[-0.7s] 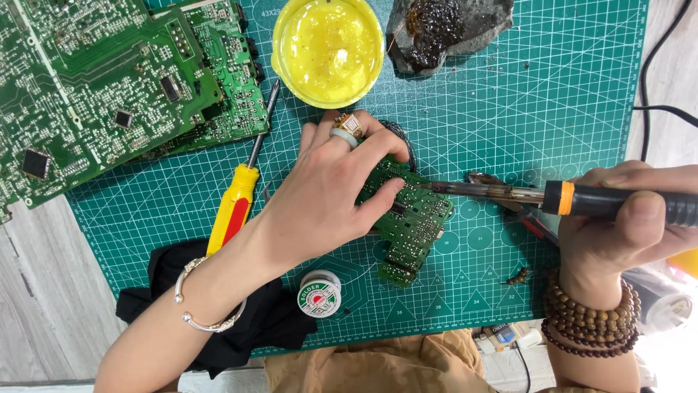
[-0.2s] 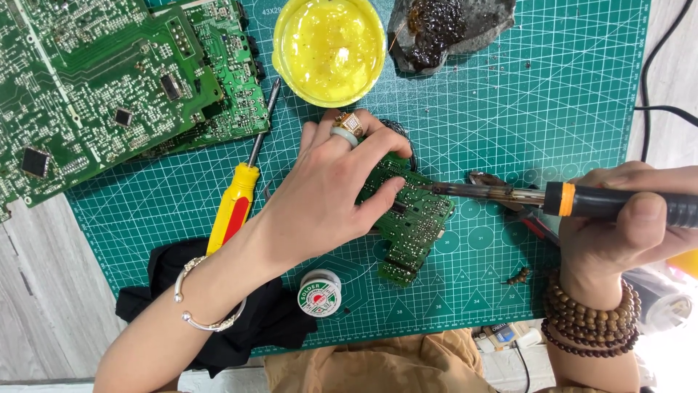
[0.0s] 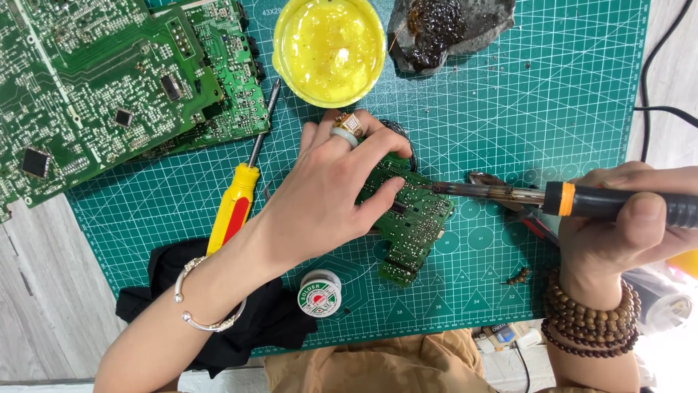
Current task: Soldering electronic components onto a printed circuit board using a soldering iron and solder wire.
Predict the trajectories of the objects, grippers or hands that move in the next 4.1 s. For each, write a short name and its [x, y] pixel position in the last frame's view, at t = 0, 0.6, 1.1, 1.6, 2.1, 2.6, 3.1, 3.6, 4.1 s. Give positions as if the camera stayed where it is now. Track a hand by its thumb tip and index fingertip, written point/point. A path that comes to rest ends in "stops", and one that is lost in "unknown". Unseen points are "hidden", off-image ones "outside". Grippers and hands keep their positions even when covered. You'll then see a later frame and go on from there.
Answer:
black and orange soldering iron: [566, 199] [569, 197] [568, 203] outside outside outside [642, 211] [619, 186] [615, 182]
left hand: [394, 184]/[405, 157] [397, 189]/[397, 185] [393, 185]/[391, 181] [385, 182]/[389, 177] [392, 188]/[393, 182] [398, 192]/[397, 190] [399, 192]/[396, 185] stops
right hand: [652, 201]/[622, 188] [651, 197]/[622, 185] [650, 198]/[625, 185] outside/[684, 170] outside/[668, 179] [694, 176]/[655, 176] [684, 173]/[657, 173] [680, 170]/[655, 171] [682, 169]/[660, 167]

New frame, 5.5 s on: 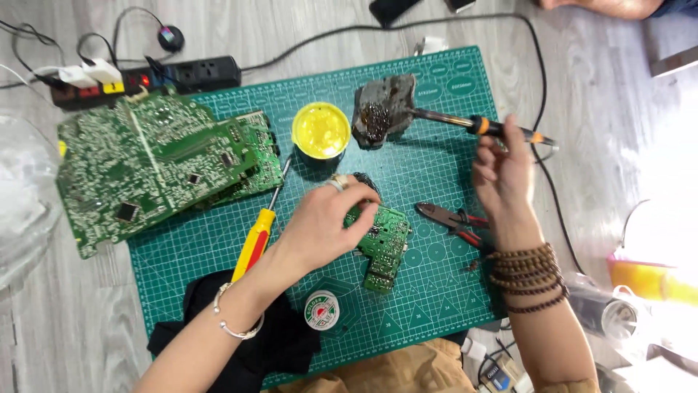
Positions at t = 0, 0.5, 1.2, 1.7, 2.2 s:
black and orange soldering iron: [484, 127] [457, 115] [454, 145] stops
red and black pliers: [458, 223] [458, 223] [458, 223] [466, 232] [246, 152]
left hand: [372, 211]/[375, 203] [390, 262]/[392, 253] [349, 239]/[355, 228] [318, 232]/[322, 228] [228, 190]/[263, 161]
right hand: [516, 119]/[493, 127] [476, 95]/[470, 121] [480, 163]/[485, 178] [471, 270]/[482, 233] [263, 250]/[243, 166]

